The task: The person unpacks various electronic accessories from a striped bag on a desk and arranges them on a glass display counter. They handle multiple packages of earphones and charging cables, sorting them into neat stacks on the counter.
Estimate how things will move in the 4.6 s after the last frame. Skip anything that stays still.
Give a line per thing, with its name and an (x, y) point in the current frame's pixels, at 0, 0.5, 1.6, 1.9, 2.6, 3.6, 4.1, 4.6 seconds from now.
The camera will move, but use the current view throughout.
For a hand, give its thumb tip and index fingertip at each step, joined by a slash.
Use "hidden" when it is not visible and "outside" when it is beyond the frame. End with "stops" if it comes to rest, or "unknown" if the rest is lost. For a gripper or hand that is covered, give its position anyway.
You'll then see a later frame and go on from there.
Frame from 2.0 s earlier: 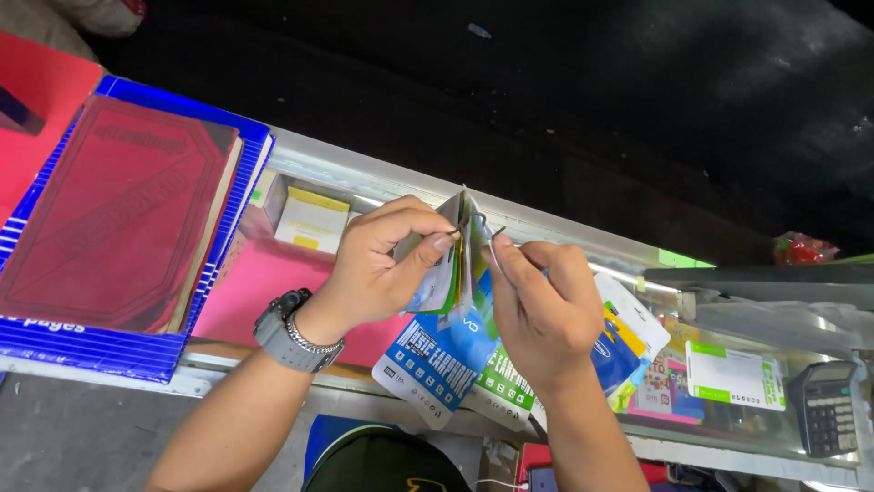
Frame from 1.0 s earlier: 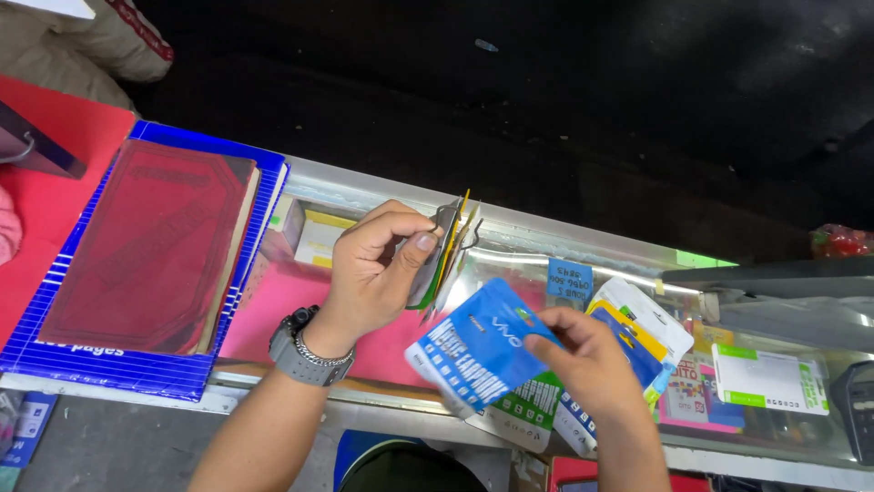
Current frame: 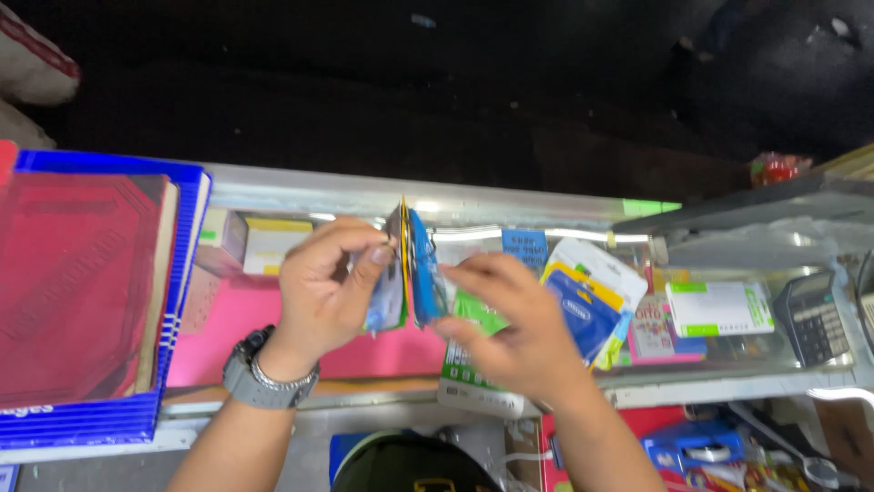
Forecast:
wire hook with bunch of earphone packs: (392, 271) (393, 262) (395, 269) (402, 275) (416, 282) (406, 284) (416, 278) (406, 277)
light blue Vivo earphone pack: (425, 271) (421, 282) (402, 288) (416, 286) (431, 295) hidden hidden hidden
green Oppo earphone pack: (478, 350) (477, 343) (429, 283) (441, 286) (442, 287) (425, 292) (420, 293) (429, 258)
dark blue Samsung earphone pack: (576, 320) (576, 320) (576, 320) (549, 339) (554, 315) (440, 277) (442, 304) (435, 280)
yellow earphone pack: (593, 287) (593, 287) (593, 287) (593, 287) (591, 363) (463, 279) (487, 257) (437, 290)
white earphone pouch with colorful print: (604, 273) (604, 273) (604, 273) (604, 273) (604, 273) (604, 273) (604, 273) (568, 286)
left hand: (382, 238)/(392, 240) (373, 225)/(386, 229) (377, 255)/(376, 249) (389, 257)/(387, 252) (407, 263)/(410, 256) (395, 255)/(399, 248) (407, 269)/(409, 255) (395, 264)/(393, 255)
right hand: (454, 292)/(449, 267) (489, 334)/(508, 286) (514, 311)/(528, 287) (546, 311)/(618, 283) (584, 304)/(613, 296) (475, 333)/(467, 303) (485, 304)/(488, 307) (559, 294)/(599, 272)

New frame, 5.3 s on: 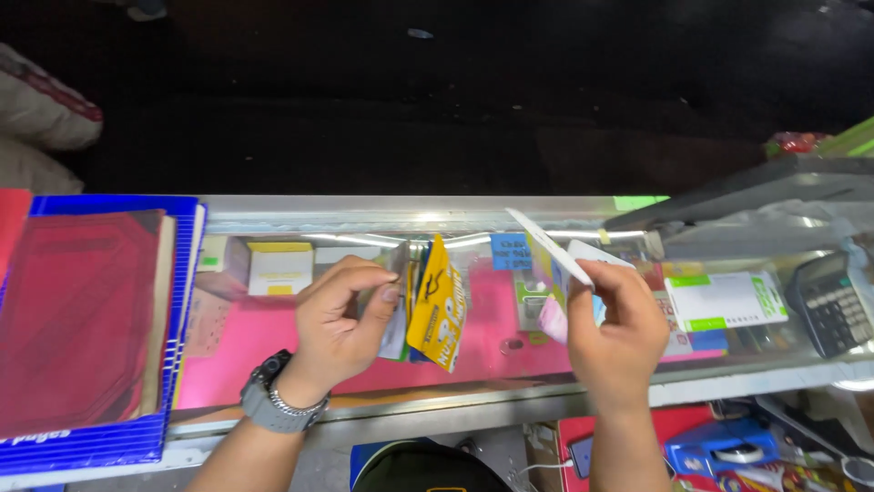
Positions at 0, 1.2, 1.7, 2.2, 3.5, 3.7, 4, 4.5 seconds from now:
wire hook with bunch of earphone packs: (402, 303) (367, 281) (396, 298) (400, 300) (408, 298) stops
dark blue Samsung earphone pack: (419, 294) (402, 248) hidden hidden hidden hidden hidden hidden
yellow earphone pack: (438, 306) (395, 268) (417, 284) (413, 279) (424, 288) (418, 299) (420, 278) (429, 278)
white earphone pouch with colorful print: (554, 267) (411, 312) (432, 303) (422, 312) (429, 316) hidden hidden hidden
white earphone pouch with colorful print: (590, 280) (599, 298) (573, 287) (466, 300) (439, 312) hidden hidden hidden
white earphone pouch with colorful print: (615, 280) (615, 280) (615, 280) (615, 280) (485, 301) (478, 293) (443, 307) (449, 315)
left hand: (392, 288)/(394, 277) (341, 260)/(344, 264) (378, 285)/(384, 278) (387, 290)/(392, 279) stops
right hand: (577, 281)/(577, 269) (603, 304)/(634, 292) (598, 305)/(605, 300) (500, 324)/(494, 326) (532, 312)/(506, 307) (531, 304)/(497, 298) (460, 404)/(470, 345) (419, 379)/(460, 250)

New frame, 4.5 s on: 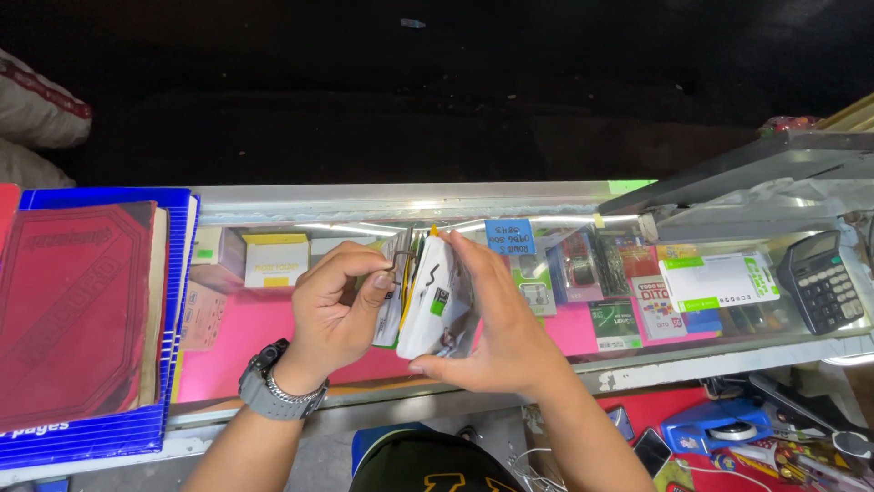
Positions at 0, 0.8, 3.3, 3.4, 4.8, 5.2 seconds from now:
wire hook with bunch of earphone packs: (404, 287) (462, 301) hidden hidden hidden hidden
white earphone pouch with colorful print: (441, 301) (522, 284) hidden hidden hidden hidden
left hand: (384, 277)/(389, 270) (447, 262)/(450, 255) (719, 280)/(708, 265) (757, 387)/(765, 383) outside outside
right hand: (415, 367)/(452, 237) (502, 356)/(515, 251) outside outside outside outside

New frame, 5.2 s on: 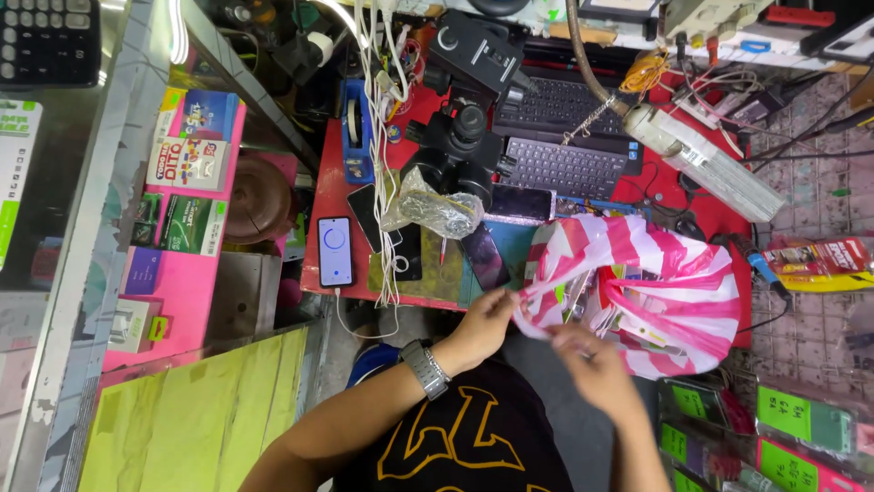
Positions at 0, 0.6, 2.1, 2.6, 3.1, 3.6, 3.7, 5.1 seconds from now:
pink and white striped plastic bag: (631, 295) (685, 301) (649, 293) stops
bundle of red and white Tylex cable packs: hidden (599, 287) (599, 287) (599, 287) (599, 287) (593, 292) (604, 303) (366, 346)
left hand: (519, 296)/(529, 314) (570, 270)/(579, 234) (352, 421)/(353, 438) unknown
right hand: (556, 343)/(547, 332) (773, 333)/(810, 351) (567, 414)/(591, 429) (632, 443)/(647, 449) (668, 391)/(687, 414) (592, 299)/(594, 318) (617, 307)/(612, 328) (424, 350)/(419, 344)

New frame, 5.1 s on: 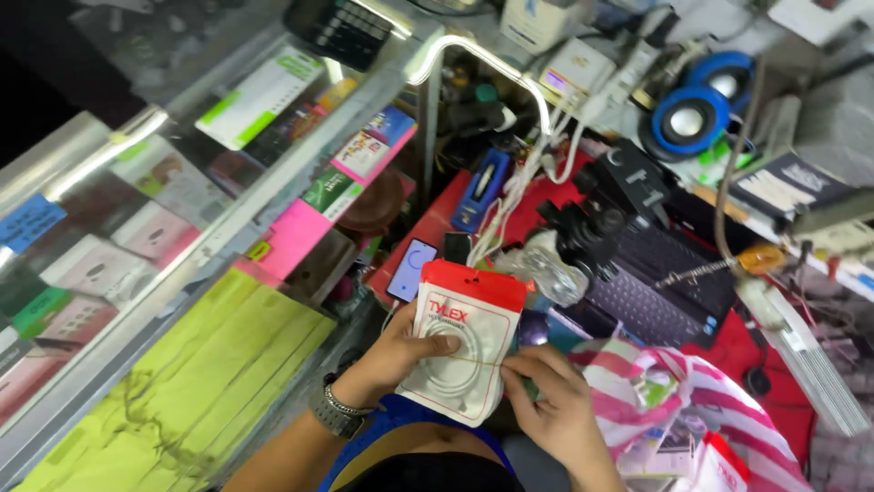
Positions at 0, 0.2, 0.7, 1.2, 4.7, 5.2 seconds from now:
bundle of red and white Tylex cable packs: (460, 342) (392, 328) (226, 245) (287, 302) (127, 211) (127, 211)
bunch of red and blue Tylex cable packs: hidden hidden hidden hidden outside (32, 172)
white metal display hook: hidden hidden hidden hidden outside (32, 145)
thin rubber band: (481, 362) (424, 350) hidden hidden hidden hidden
left hand: (459, 340)/(466, 318) (388, 325)/(394, 304) (217, 262)/(233, 240) (266, 310)/(286, 286) (169, 254)/(119, 239) (15, 206)/outside
right hand: (507, 369)/(505, 362) (445, 349)/(446, 357) (310, 360)/(312, 377) (508, 362)/(505, 354) outside (69, 103)/(67, 135)

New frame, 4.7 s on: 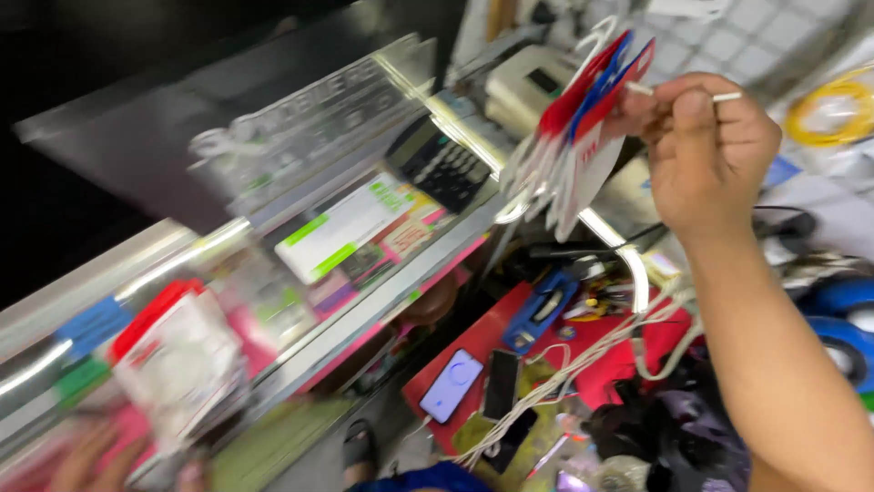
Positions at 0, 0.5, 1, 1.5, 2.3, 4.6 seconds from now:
bunch of red and blue Tylex cable packs: (579, 134) outside outside outside (241, 311) hidden
white metal display hook: (631, 85) (67, 477) outside outside (64, 440) hidden
left hand: (196, 455)/(150, 433) outside/(25, 466) outside outside (57, 466)/(58, 436) unknown
right hand: (684, 101)/(656, 98) (119, 459)/(110, 466) outside/(23, 478) outside/(211, 446) (227, 342)/(239, 288) outside

